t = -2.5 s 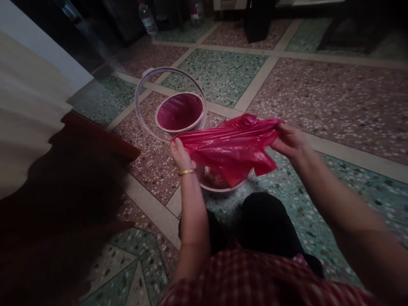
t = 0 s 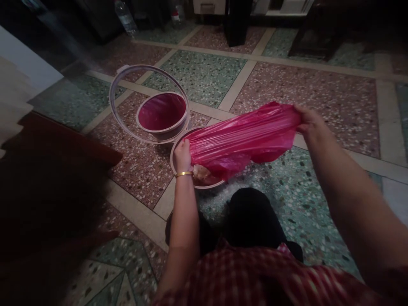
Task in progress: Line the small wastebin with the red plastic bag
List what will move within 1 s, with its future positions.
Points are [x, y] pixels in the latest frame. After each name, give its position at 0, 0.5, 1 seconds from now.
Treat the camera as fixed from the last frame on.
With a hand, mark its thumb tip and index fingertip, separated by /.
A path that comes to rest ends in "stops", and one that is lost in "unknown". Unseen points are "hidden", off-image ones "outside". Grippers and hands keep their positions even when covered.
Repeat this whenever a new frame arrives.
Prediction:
red plastic bag: [241, 140] [220, 149] [216, 144]
left hand: [187, 136]/[189, 139] [205, 144]/[205, 142] [208, 137]/[218, 131]
right hand: [296, 111]/[297, 113] [230, 190]/[219, 183] [220, 159]/[216, 152]

